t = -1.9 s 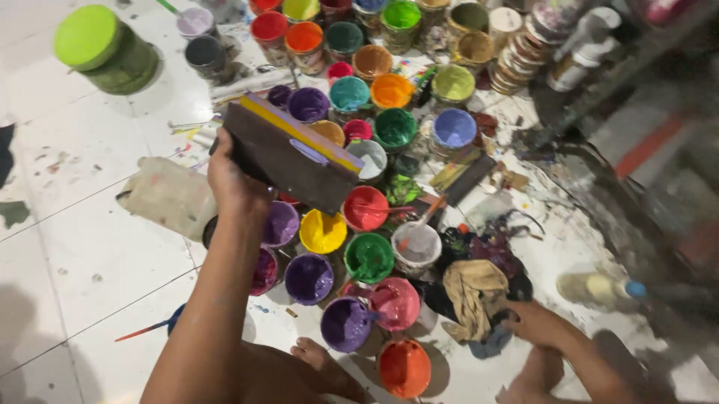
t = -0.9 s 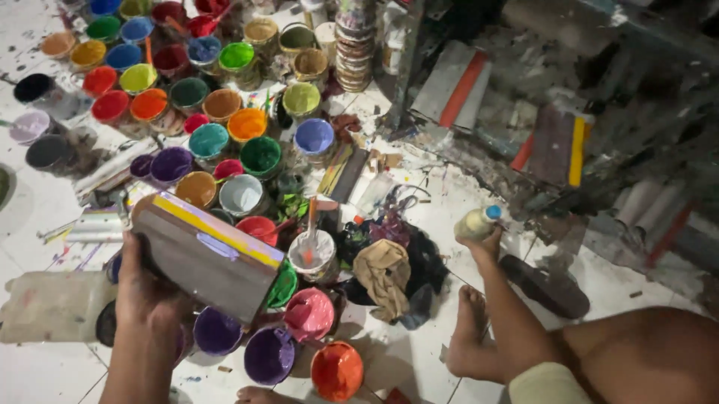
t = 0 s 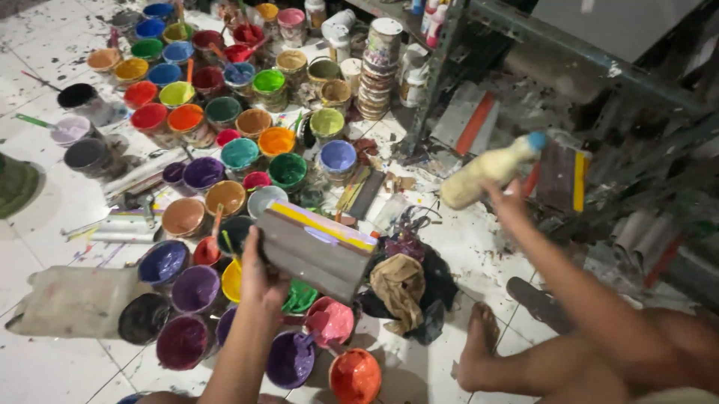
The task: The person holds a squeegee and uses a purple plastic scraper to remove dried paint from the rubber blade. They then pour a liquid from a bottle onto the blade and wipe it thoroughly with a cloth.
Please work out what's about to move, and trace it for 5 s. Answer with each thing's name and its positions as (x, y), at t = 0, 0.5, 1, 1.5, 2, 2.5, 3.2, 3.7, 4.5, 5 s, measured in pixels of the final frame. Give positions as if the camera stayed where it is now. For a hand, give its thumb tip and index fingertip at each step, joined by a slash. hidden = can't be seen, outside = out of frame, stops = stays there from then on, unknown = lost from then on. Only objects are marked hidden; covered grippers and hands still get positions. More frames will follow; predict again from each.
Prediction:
dark squeegee with yellow blade: (316, 251) (314, 275) (322, 276) (327, 276) (333, 276) (331, 277) (329, 273) (330, 271) (323, 268) (334, 271)
plastic bottle with blue cap: (490, 173) (449, 224) (376, 321) (377, 320) (379, 285) (388, 308) (411, 278) (466, 241) (460, 250) (460, 250)
purple stained rag: (403, 237) (403, 237) (403, 237) (403, 237) (403, 237) (403, 237) (403, 237) (403, 237) (405, 243) (426, 219)
left hand: (254, 222)/(272, 237) (255, 235)/(270, 249) (283, 239)/(298, 246) (292, 239)/(306, 247) (293, 239)/(301, 253) (293, 237)/(302, 249) (285, 237)/(298, 246) (287, 231)/(294, 247) (283, 229)/(289, 245) (289, 222)/(296, 235)
right hand: (485, 180)/(499, 173) (470, 241)/(470, 214) (401, 310)/(395, 313) (404, 313)/(406, 315) (410, 289)/(410, 271) (417, 311)/(414, 305) (464, 290)/(442, 257) (469, 251)/(488, 234) (411, 253)/(421, 253) (437, 196)/(437, 189)

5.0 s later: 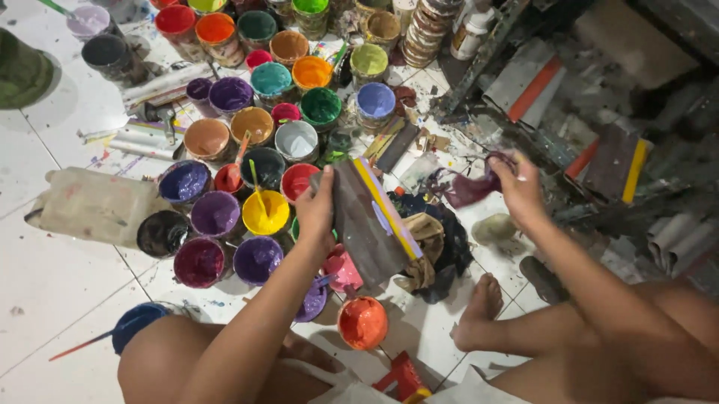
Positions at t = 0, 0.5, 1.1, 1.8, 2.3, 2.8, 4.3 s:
dark squeegee with yellow blade: (368, 222) (387, 249) (385, 255) (380, 252) (380, 254) (382, 256) (376, 252)
purple stained rag: (472, 185) (425, 213) (416, 213) (400, 231) (403, 233) (404, 233) (398, 240)
left hand: (332, 164)/(333, 179) (380, 182)/(381, 199) (384, 187)/(384, 205) (373, 185)/(377, 205) (374, 189)/(377, 210) (377, 191)/(378, 214) (368, 191)/(366, 209)
right hand: (491, 163)/(492, 156) (417, 227)/(413, 220) (417, 232)/(413, 225) (407, 251)/(402, 248) (413, 251)/(409, 250) (407, 253)/(403, 250) (401, 269)/(398, 262)

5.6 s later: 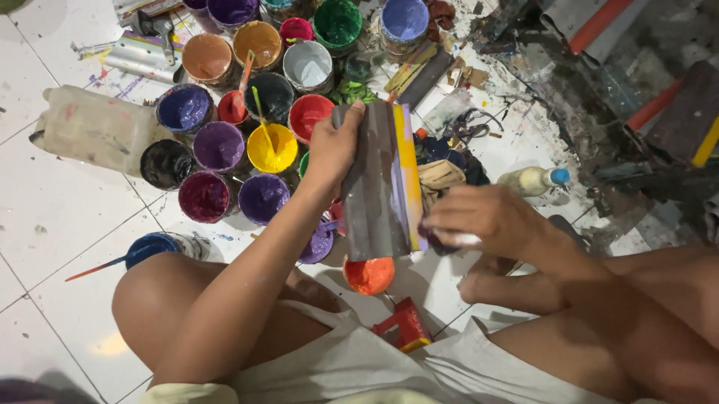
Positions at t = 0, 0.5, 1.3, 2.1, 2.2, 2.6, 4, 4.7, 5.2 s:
dark squeegee with yellow blade: (380, 181) (383, 182) (385, 211) (381, 210) (379, 205) (377, 203) (391, 211) (384, 187) (388, 184)
purple stained rag: (428, 230) (421, 234) (436, 167) (430, 171) (416, 207) (420, 210) (449, 197) (419, 254) (428, 225)
left hand: (359, 100)/(369, 125) (362, 103)/(370, 128) (396, 135)/(393, 154) (400, 135)/(393, 156) (390, 127)/(387, 150) (384, 123)/(382, 145) (402, 122)/(398, 145) (374, 108)/(377, 128) (367, 98)/(374, 118)
right hand: (432, 230)/(424, 226) (468, 289)/(417, 234) (440, 178)/(434, 169) (435, 173)/(431, 172) (428, 206)/(421, 205) (421, 231)/(408, 230) (451, 174)/(441, 165) (436, 244)/(418, 244) (434, 217)/(426, 209)

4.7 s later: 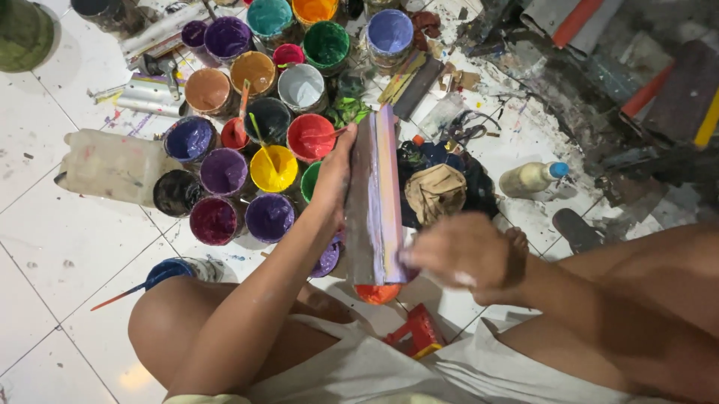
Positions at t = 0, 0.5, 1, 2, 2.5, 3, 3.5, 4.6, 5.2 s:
dark squeegee with yellow blade: (375, 198) (377, 194) (391, 204) (374, 200) (382, 217) (380, 202) (384, 189) (355, 190) (357, 199)
purple stained rag: (409, 260) (418, 231) (426, 180) (402, 193) (409, 169) (448, 160) (446, 160) (416, 243) (446, 211)
left hand: (356, 123)/(365, 140) (347, 114)/(359, 132) (354, 126)/(365, 144) (345, 127)/(347, 149) (370, 146)/(368, 165) (391, 170)/(374, 167) (400, 187)/(379, 175) (310, 120)/(317, 133) (342, 123)/(339, 137)
right hand: (425, 249)/(407, 250) (423, 223)/(415, 216) (435, 176)/(426, 170) (401, 201)/(404, 198) (413, 177)/(418, 173) (446, 155)/(435, 143) (455, 164)/(438, 158) (412, 233)/(409, 233) (454, 198)/(437, 196)

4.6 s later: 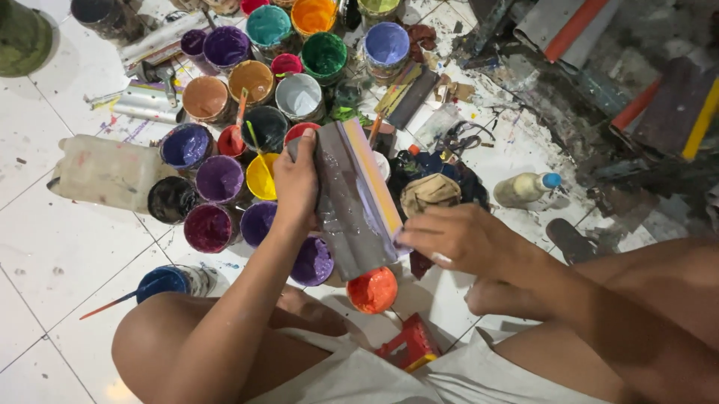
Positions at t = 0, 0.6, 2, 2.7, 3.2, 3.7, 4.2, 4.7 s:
dark squeegee with yellow blade: (353, 199) (355, 208) (373, 215) (353, 173) (370, 194) (355, 186) (321, 195) (340, 208)
purple stained rag: (413, 252) (444, 221) (419, 237) (431, 225) (409, 209) (405, 206) (441, 183) (436, 165)
left hand: (310, 130)/(316, 143) (341, 133)/(338, 147) (370, 138)/(373, 155) (300, 113)/(313, 128) (338, 132)/(347, 155) (310, 125)/(323, 148) (322, 147)/(339, 157) (358, 170)/(377, 167)
right hand: (409, 243)/(407, 243) (451, 208)/(435, 206) (421, 235)/(410, 221) (437, 219)/(424, 222) (411, 215)/(408, 210) (409, 215)/(400, 209) (445, 189)/(441, 185) (443, 175)/(436, 168)

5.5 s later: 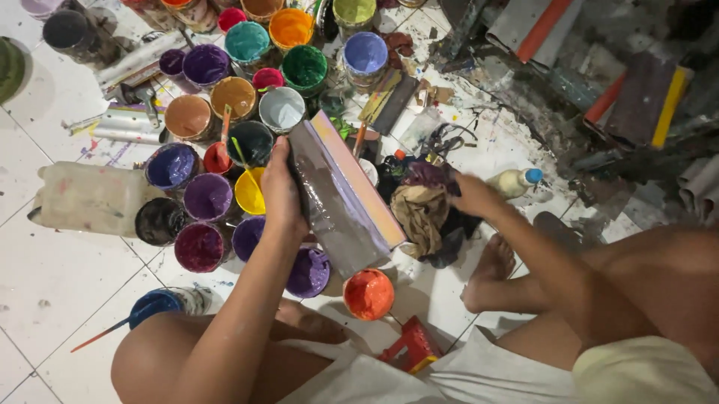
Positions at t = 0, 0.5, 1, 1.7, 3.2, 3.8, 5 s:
dark squeegee with yellow blade: (340, 193) (340, 197) (338, 199) (374, 240) (381, 242) (364, 218) (346, 202)
purple stained rag: (431, 177) (403, 177) stops
tan cloth: (420, 217) (396, 222) (413, 234) hidden (382, 185) (370, 223) (373, 240)
left hand: (285, 135)/(298, 142) (279, 140)/(289, 146) (282, 133)/(297, 139) (358, 167)/(365, 189) (365, 171)/(367, 197) (328, 152)/(335, 172) (301, 143)/(312, 166)
right hand: (444, 200)/(448, 178) (424, 196)/(442, 199) (472, 174)/(461, 166) (452, 176)/(465, 159) (403, 190)/(398, 180) (392, 224)/(383, 215) (385, 249)/(373, 249)

